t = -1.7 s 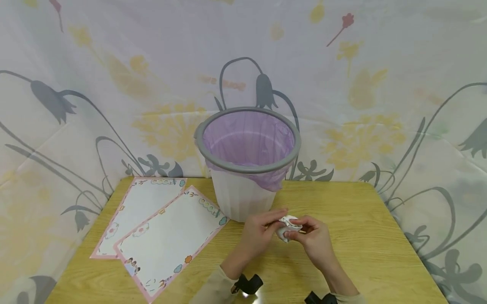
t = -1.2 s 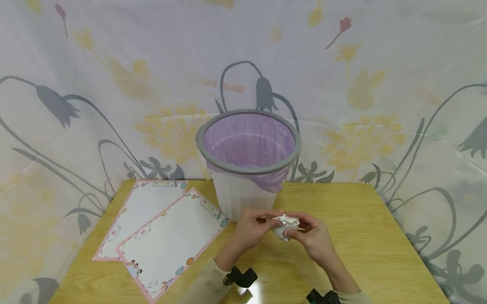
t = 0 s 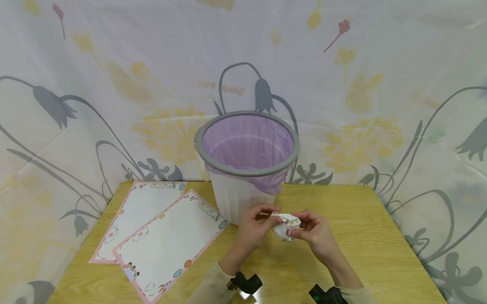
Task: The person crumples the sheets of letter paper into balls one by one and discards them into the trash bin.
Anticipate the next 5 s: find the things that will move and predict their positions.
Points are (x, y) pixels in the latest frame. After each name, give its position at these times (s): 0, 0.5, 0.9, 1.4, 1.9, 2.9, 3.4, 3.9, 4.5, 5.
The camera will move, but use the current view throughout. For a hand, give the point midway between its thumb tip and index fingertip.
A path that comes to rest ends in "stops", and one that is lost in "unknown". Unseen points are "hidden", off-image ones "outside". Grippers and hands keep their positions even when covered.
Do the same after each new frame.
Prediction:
left hand: (283, 215) (279, 215) (281, 214) (281, 226) (282, 228) (287, 230) (287, 224) (285, 225) (280, 227) (256, 213)

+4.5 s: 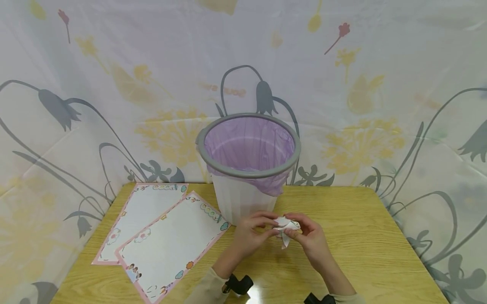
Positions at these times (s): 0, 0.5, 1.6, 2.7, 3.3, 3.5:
crumpled white letter paper ball: (286, 228) (287, 227) (306, 206) (319, 165) (311, 128) (297, 124)
left hand: (281, 228) (257, 214) (201, 162) (209, 150) stops
right hand: (285, 223) (290, 221) (311, 201) (325, 161) (316, 125) (302, 119)

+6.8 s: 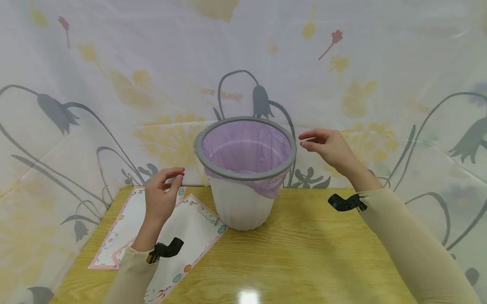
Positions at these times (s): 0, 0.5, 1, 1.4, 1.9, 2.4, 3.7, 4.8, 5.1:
pink-bordered letter paper sheet: (174, 243) (174, 243) (172, 241) (173, 241) (175, 238) (179, 239) (192, 244) (219, 227) (219, 225)
left hand: (185, 173) (181, 209) (186, 240) (186, 241) (188, 240) (190, 239) (189, 216) (205, 226) (203, 228)
right hand: (301, 142) (296, 190) (256, 229) (226, 237) (219, 237) (208, 231) (224, 232) (250, 232) (251, 233)

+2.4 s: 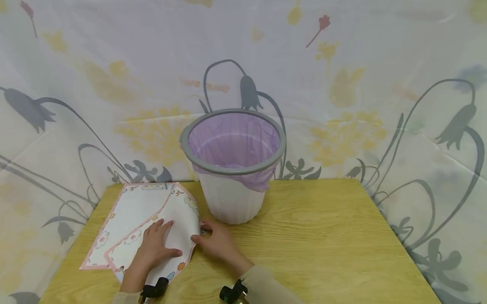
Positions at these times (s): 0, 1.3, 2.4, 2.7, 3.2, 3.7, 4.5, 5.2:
pink-bordered letter paper sheet: (168, 236) (182, 241) (209, 223) (209, 222) (210, 225) (212, 230) (214, 231) (219, 237)
left hand: (181, 236) (179, 213) (195, 223) (193, 225) (194, 225) (203, 225) (209, 233) (218, 242)
right hand: (199, 227) (215, 228) (242, 226) (242, 227) (241, 230) (241, 240) (247, 245) (246, 240)

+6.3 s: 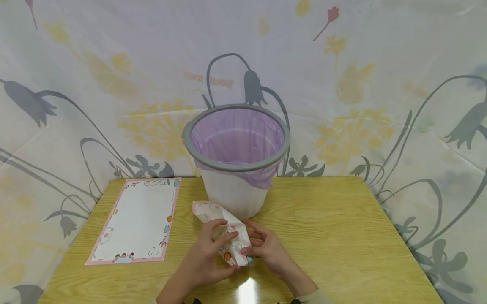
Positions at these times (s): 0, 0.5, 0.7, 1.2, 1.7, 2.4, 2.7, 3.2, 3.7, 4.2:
left hand: (241, 250) (240, 252) (239, 248) (233, 234) (236, 236) (231, 225) (232, 230) (237, 233) stops
right hand: (244, 233) (240, 237) (241, 237) (241, 237) (241, 237) (242, 241) (243, 244) (244, 242) (245, 240) (245, 238)

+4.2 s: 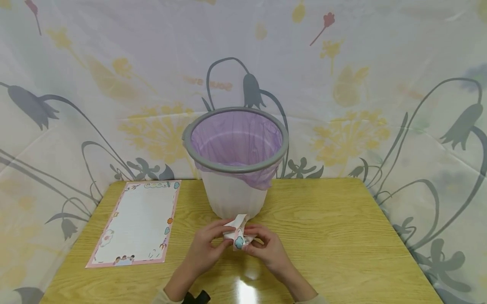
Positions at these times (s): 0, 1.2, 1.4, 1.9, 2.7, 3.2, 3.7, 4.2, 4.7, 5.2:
left hand: (237, 236) (239, 233) (239, 231) (242, 234) (245, 233) (244, 238) (246, 238) (247, 237) (246, 232) (244, 230)

